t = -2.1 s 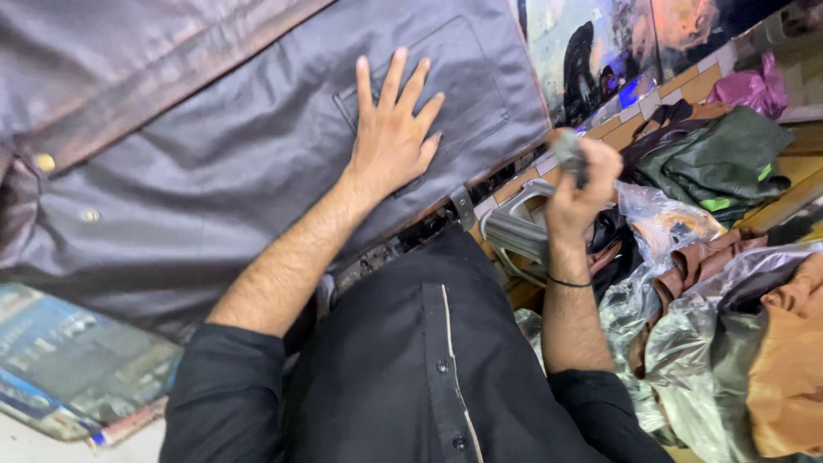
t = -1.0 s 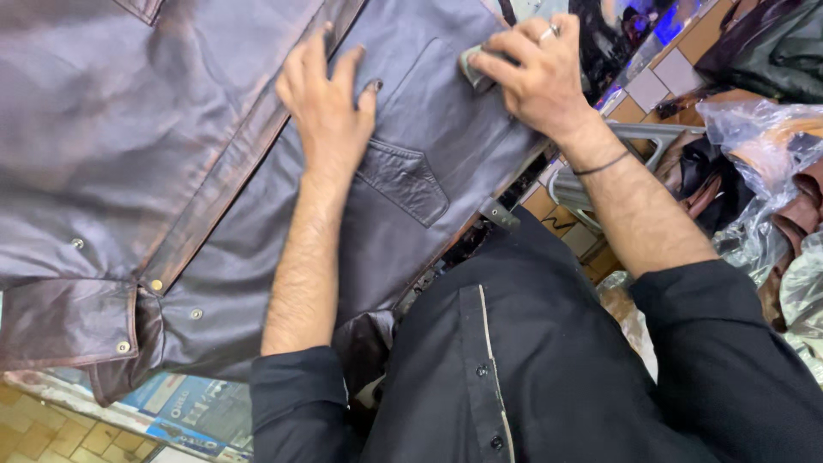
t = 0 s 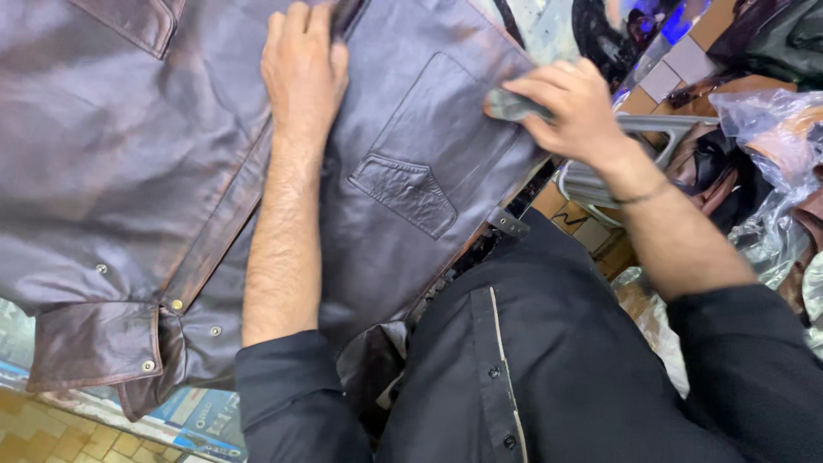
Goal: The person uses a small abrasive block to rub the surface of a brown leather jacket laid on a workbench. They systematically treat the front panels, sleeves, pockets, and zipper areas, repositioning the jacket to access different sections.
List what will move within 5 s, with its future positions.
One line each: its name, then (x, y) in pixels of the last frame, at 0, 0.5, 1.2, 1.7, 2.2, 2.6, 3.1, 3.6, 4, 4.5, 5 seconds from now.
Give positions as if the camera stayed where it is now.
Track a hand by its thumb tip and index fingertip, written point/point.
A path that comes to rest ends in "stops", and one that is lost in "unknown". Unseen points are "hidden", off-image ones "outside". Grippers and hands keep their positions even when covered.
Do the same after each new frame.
brown leather jacket: (231, 167) (180, 192) (166, 219) (266, 231) (262, 270) (257, 267) (281, 247) (318, 225) (284, 276) (319, 238) (326, 215)
grey and orange abrasive block: (512, 105) (392, 22) (313, 61) outside (296, 91) (303, 84) (431, 4) (358, 95) (306, 133) (413, 52) (372, 82)
left hand: (334, 44)/(330, 2) (308, 17)/(296, 22) (294, 27)/(287, 31) (224, 169)/(181, 126) (227, 174)/(188, 144) (230, 177)/(185, 134) (236, 160)/(205, 123) (254, 151)/(256, 133) (261, 149)/(261, 133) (446, 116)/(385, 120) (452, 112)/(385, 127)
right hand: (533, 110)/(517, 87) (413, 27)/outside (350, 58)/(327, 31) (375, 9)/outside (296, 115)/(260, 93) (308, 81)/(285, 71) outside (385, 93)/(349, 100) (339, 130)/(302, 144) (447, 6)/(418, 30) (396, 39)/(362, 62)

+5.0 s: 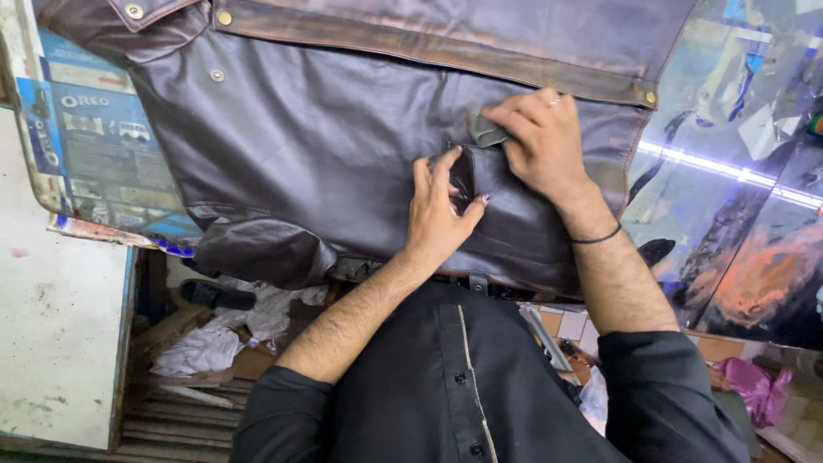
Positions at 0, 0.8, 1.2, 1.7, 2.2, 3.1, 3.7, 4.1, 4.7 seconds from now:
brown leather jacket: (373, 116) (368, 120) (350, 131) (345, 134) (356, 124) (370, 115) stops
grey and orange abrasive block: (486, 127) (568, 154) (540, 178) (515, 189) (494, 190) (464, 183) (547, 190) (595, 202) (566, 257)
left hand: (481, 200)/(455, 148) (423, 199)/(411, 204) (422, 200)/(427, 154) (423, 199)/(423, 166) (424, 204)/(423, 168) (423, 202)/(421, 160) (423, 209)/(422, 168) stops
right hand: (521, 138)/(502, 115) (574, 164)/(589, 143) (535, 183)/(561, 165) (499, 196)/(518, 178) (504, 198)/(523, 185) (473, 210)/(482, 179) (564, 200)/(552, 185) (598, 223)/(599, 192) (566, 272)/(575, 243)

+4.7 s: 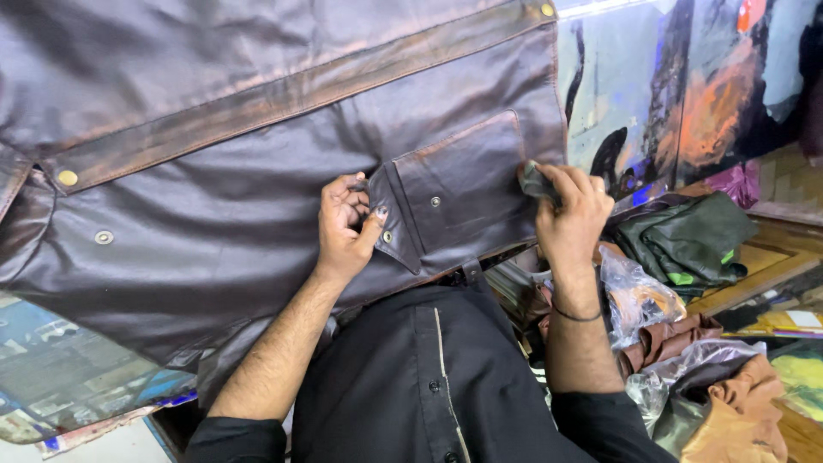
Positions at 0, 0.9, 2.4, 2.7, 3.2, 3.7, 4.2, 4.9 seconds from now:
brown leather jacket: (276, 161) (272, 184) (273, 232) (276, 225) (282, 222) (276, 223) (281, 213) (269, 226)
grey and orange abrasive block: (536, 181) (440, 263) (437, 275) (442, 265) (505, 242) (551, 216) (569, 219) (493, 217)
left hand: (381, 210)/(359, 178) (391, 248)/(380, 217) (398, 256)/(378, 230) (398, 257)/(377, 230) (398, 257)/(376, 232) (395, 260)/(373, 236) (399, 257)/(378, 234) (386, 259)/(362, 235)
right hand: (544, 194)/(538, 165) (462, 271)/(446, 265) (475, 266)/(453, 266) (476, 268)/(456, 259) (537, 236)/(519, 233) (560, 221)/(539, 204) (583, 229)/(568, 209) (515, 226)/(491, 213)

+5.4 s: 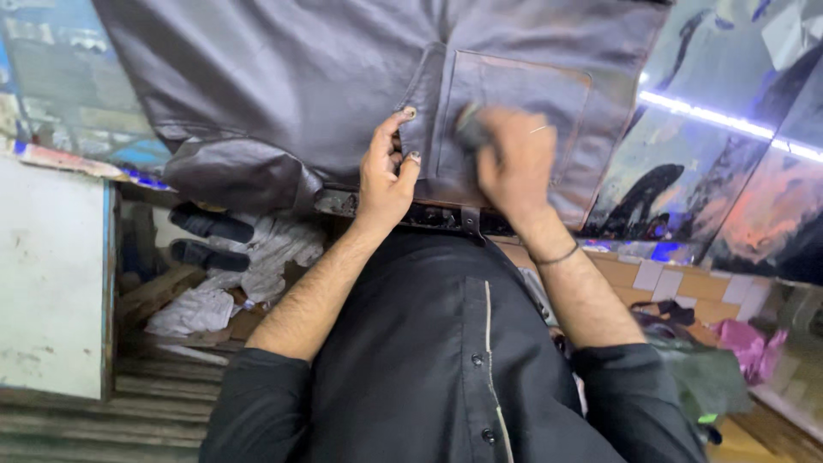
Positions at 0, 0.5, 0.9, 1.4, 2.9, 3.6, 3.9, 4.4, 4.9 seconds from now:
brown leather jacket: (354, 71) (345, 85) (346, 104) (357, 104) (361, 52) (323, 43) (333, 43) stops
grey and orange abrasive block: (472, 126) (443, 160) (503, 182) (552, 144) (521, 132) (451, 65) (460, 87) (464, 155) (484, 89)
left hand: (416, 156)/(408, 114) (418, 155)/(402, 113) (410, 155)/(391, 110) (412, 155)/(393, 110) (459, 156)/(459, 110) (415, 121)/(410, 102) (411, 115)/(403, 82) (414, 116)/(405, 85) (414, 127)/(424, 92)
right hand: (495, 152)/(488, 119) (476, 173)/(444, 152) (544, 171)/(524, 160) (564, 150)/(535, 143) (523, 136)/(544, 116) (452, 76)/(458, 65) (457, 89)/(467, 79) (456, 160)/(465, 146) (491, 90)/(504, 72)

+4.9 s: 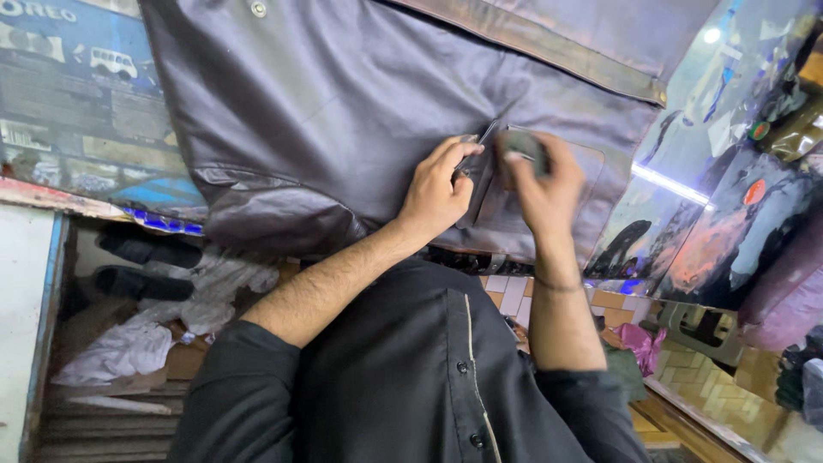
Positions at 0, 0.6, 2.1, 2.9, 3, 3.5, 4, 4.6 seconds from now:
brown leather jacket: (399, 90) (407, 80) (438, 98) (418, 114) (415, 116) (428, 104) (437, 125) (451, 124)
grey and orange abrasive block: (521, 150) (526, 156) (476, 182) (465, 232) (464, 237) (477, 222) (618, 262) (591, 247)
left hand: (458, 176)/(476, 148) (448, 199)/(463, 121) (411, 199)/(437, 160) (402, 183)/(448, 159) (397, 184)/(445, 160) (407, 200)/(437, 167) (463, 227)/(472, 190) (489, 198)/(511, 160)
right hand: (528, 153)/(540, 139) (520, 156)/(537, 148) (495, 192)/(484, 173) (475, 234)/(473, 214) (471, 238)/(472, 220) (472, 238)/(479, 217) (617, 256)/(633, 245) (588, 250)/(603, 234)

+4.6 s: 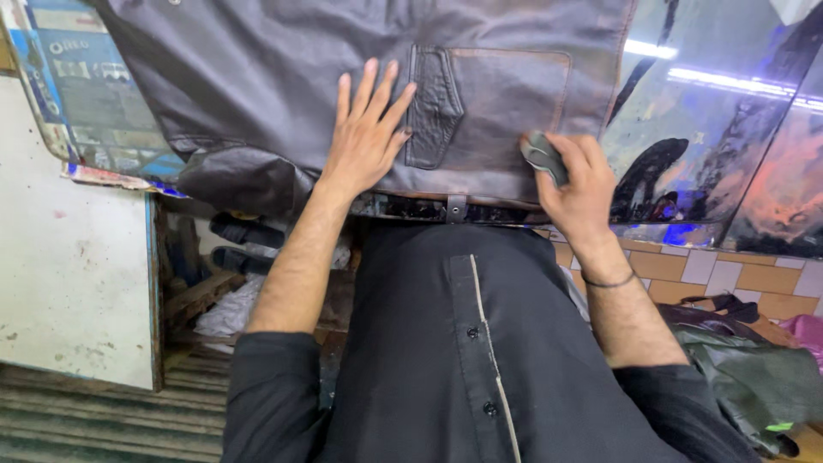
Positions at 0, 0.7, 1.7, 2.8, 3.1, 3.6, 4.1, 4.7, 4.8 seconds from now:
brown leather jacket: (321, 71) (369, 69) (436, 30) (378, 66) (371, 82) (384, 92) (374, 104) stops
grey and orange abrasive block: (543, 156) (668, 220) outside (797, 169) (756, 176) (533, 185) (555, 220) (453, 213) (461, 220)
left hand: (408, 135)/(412, 85) (426, 198)/(428, 184) (573, 212)/(617, 165) (466, 212)/(456, 187) (477, 214)/(474, 205) (470, 236)/(472, 212) (475, 234)/(481, 215) (482, 231)/(484, 224) (480, 230)/(483, 223)
right hand: (543, 161)/(548, 135) (672, 230)/(701, 213) outside (703, 186)/(707, 182) (712, 169)/(726, 160) (528, 196)/(534, 172) (551, 231)/(552, 207) (469, 209)/(444, 191) (467, 222)/(441, 203)

